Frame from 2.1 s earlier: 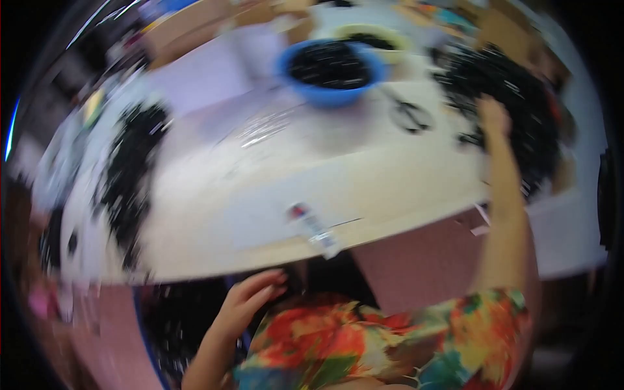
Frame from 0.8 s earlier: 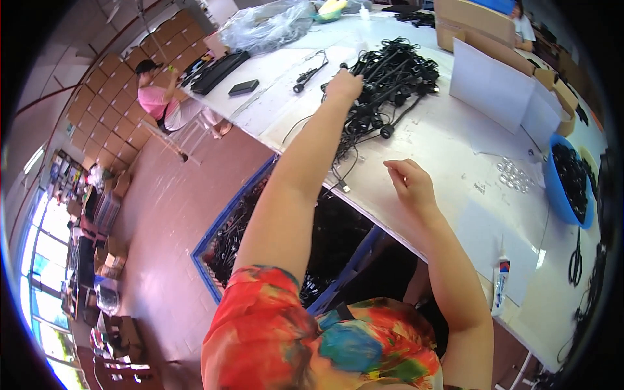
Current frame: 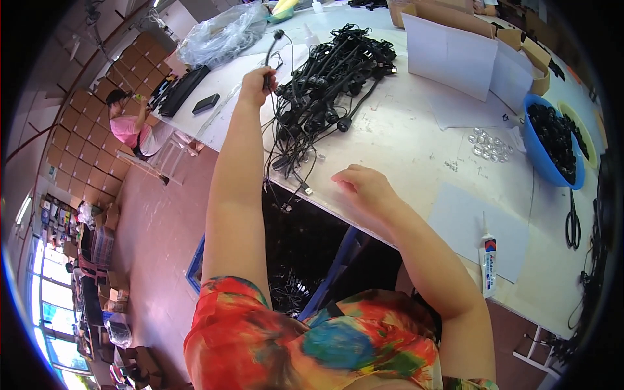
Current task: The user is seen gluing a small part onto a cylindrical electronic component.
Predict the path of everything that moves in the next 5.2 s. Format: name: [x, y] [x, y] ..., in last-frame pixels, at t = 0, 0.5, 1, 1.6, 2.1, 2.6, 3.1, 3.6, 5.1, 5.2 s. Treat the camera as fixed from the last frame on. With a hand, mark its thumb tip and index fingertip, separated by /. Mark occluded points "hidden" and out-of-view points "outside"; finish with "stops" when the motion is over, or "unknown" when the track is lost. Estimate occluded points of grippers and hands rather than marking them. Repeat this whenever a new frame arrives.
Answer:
black gooseneck lamp with wired LED: [269, 58] [203, 58] [315, 140] [396, 266] [385, 265] [330, 246] [395, 283] [399, 300] stops
left hand: [269, 67]/[272, 71] [200, 70]/[212, 60] [349, 203]/[353, 196] [329, 196]/[386, 186] [332, 215]/[367, 193] [276, 190]/[305, 176] [403, 293]/[414, 269] [407, 285]/[419, 271] [398, 293]/[396, 291] [398, 293]/[396, 291]
right hand: [345, 183]/[338, 181] [354, 168]/[348, 163] [355, 233]/[351, 213] [420, 307]/[413, 320] [411, 307]/[409, 302] [426, 309]/[426, 304] [416, 270]/[412, 251] [403, 297]/[402, 288] [411, 299]/[408, 304] [411, 300]/[407, 304]

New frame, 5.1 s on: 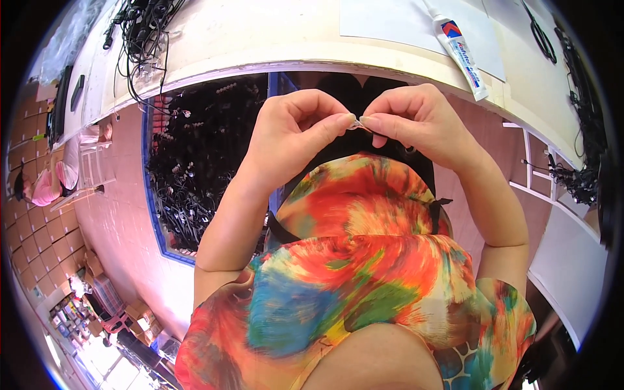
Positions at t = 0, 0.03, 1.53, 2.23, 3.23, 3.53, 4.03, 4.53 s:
black gooseneck lamp with wired LED: [358, 127] [357, 127] [362, 137] [361, 134] [363, 152] [373, 137] [392, 117] [404, 135]
left hand: [347, 121]/[344, 120] [347, 120]/[344, 120] [351, 131]/[345, 131] [349, 129]/[344, 129] [351, 106]/[358, 107] [358, 128]/[357, 126] [385, 124]/[380, 129] [394, 138]/[385, 139]
right hand: [372, 120]/[371, 132] [371, 121]/[370, 132] [376, 134]/[377, 141] [373, 131]/[376, 138] [381, 123]/[375, 112] [391, 133]/[382, 132] [407, 119]/[402, 110] [410, 124]/[408, 120]

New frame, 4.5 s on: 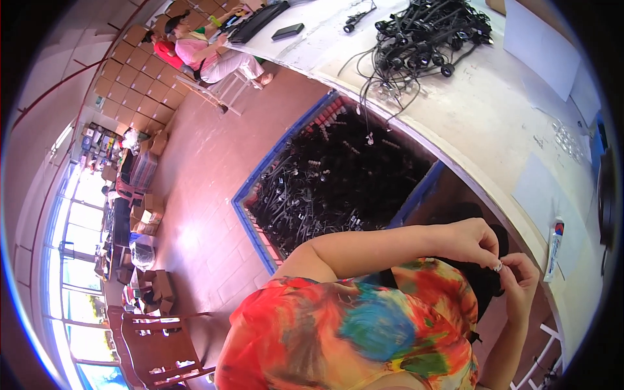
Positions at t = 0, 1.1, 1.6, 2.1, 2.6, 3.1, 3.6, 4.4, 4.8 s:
black gooseneck lamp with wired LED: [496, 269] [499, 251] [486, 265] [501, 232] [501, 223] [494, 217] [503, 240] [487, 243] [477, 244]
white glue tube: [554, 248] [554, 248] [554, 248] [554, 248] [553, 238] [543, 226] [538, 232] [526, 247] [516, 256]
left hand: [494, 267]/[487, 265] [496, 247]/[494, 250] [484, 281]/[500, 258] [514, 257]/[513, 246] [515, 246]/[510, 238] [509, 238]/[508, 231] [514, 260]/[516, 250] [501, 257]/[502, 251] [491, 261]/[492, 256]
right hand: [502, 266]/[502, 263] [500, 261]/[505, 252] [519, 245]/[519, 241] [510, 261]/[511, 256] [563, 234]/[565, 229] [547, 215]/[552, 218] [553, 221]/[553, 218] [509, 262]/[510, 249] [508, 258]/[508, 252]

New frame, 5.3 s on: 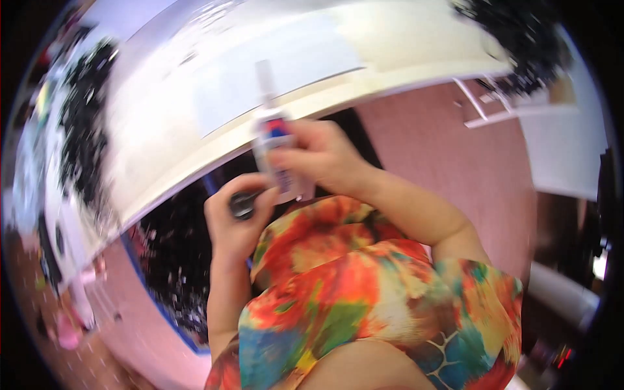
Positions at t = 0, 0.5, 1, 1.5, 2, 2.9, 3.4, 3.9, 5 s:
black gooseneck lamp with wired LED: [243, 205] [243, 198] [256, 194] [236, 182] [233, 194] [246, 211] [257, 210] [257, 209] [253, 196]
white glue tube: [277, 151] [260, 148] [277, 187] [269, 176] [279, 189] [286, 205] [294, 206] [296, 209] [347, 159]
left hand: [272, 193]/[267, 189] [268, 189]/[265, 180] [276, 180]/[266, 170] [268, 169]/[263, 160] [267, 177]/[266, 166] [276, 200]/[272, 184] [286, 201]/[281, 189] [288, 202]/[283, 190] [280, 194]/[264, 160]
right hand: [272, 162]/[267, 160] [267, 134]/[262, 141] [280, 164]/[289, 167] [268, 158]/[285, 162] [270, 170]/[282, 160] [273, 199]/[295, 183] [279, 202]/[308, 189] [280, 201]/[308, 190] [308, 127]/[315, 163]

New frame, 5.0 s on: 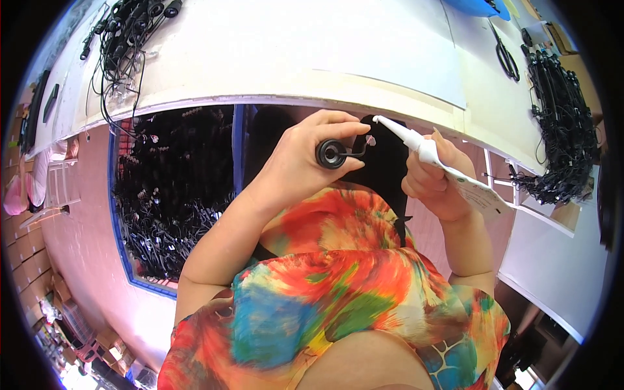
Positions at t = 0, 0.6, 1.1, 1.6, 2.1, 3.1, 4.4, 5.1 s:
black gooseneck lamp with wired LED: [331, 154] [326, 154] [325, 158] [322, 141] [329, 128] [331, 134] [268, 79] [304, 70]
white glue tube: [453, 175] [411, 192] [396, 206] [425, 161] [410, 79] stops
left hand: [358, 168]/[364, 130] [342, 165]/[361, 138] [350, 166]/[359, 141] [351, 153]/[353, 136] [352, 154]/[359, 113] [381, 137]/[383, 96] [302, 95]/[289, 60] [305, 84]/[328, 55]
right hand: [438, 133]/[425, 162] [382, 152]/[373, 181] [369, 168]/[363, 197] [415, 123]/[396, 143] [400, 115]/[400, 104] [314, 170]/[313, 170] outside [408, 11]/[413, 8]

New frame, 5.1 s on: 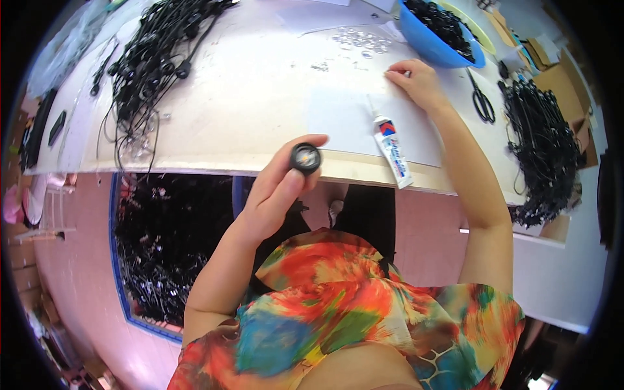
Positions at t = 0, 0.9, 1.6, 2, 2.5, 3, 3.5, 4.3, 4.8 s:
black gooseneck lamp with wired LED: [305, 159] [318, 161] [300, 142] [298, 142] [302, 139] [302, 137] [306, 138] [313, 146] [315, 152]
blue bowl of black rings: [441, 32] [441, 32] [441, 32] [437, 30] [446, 34] [442, 32] [447, 50] stops
small clear lens: [406, 74] [320, 153] [301, 136] [298, 137] [303, 133] [304, 131] [307, 133] [315, 141] [317, 147]
cluster of clear lenses: [362, 42] [362, 42] [362, 42] [362, 42] [362, 42] [362, 42] [362, 42] [350, 42] [325, 53]
left hand: [307, 174]/[324, 143] [320, 175]/[333, 159] [299, 153]/[318, 141] [298, 153]/[317, 142] [301, 150]/[318, 139] [304, 147]/[321, 138] [307, 149]/[323, 140] [313, 159]/[331, 147] [311, 162]/[330, 150]
right hand: [391, 76]/[396, 71] [363, 130]/[349, 108] [425, 33]/[427, 31] [436, 39]/[439, 42] [448, 39]/[451, 41] [432, 41]/[437, 43] [437, 72]/[439, 67] [348, 38]/[365, 34] [326, 31]/[336, 22]

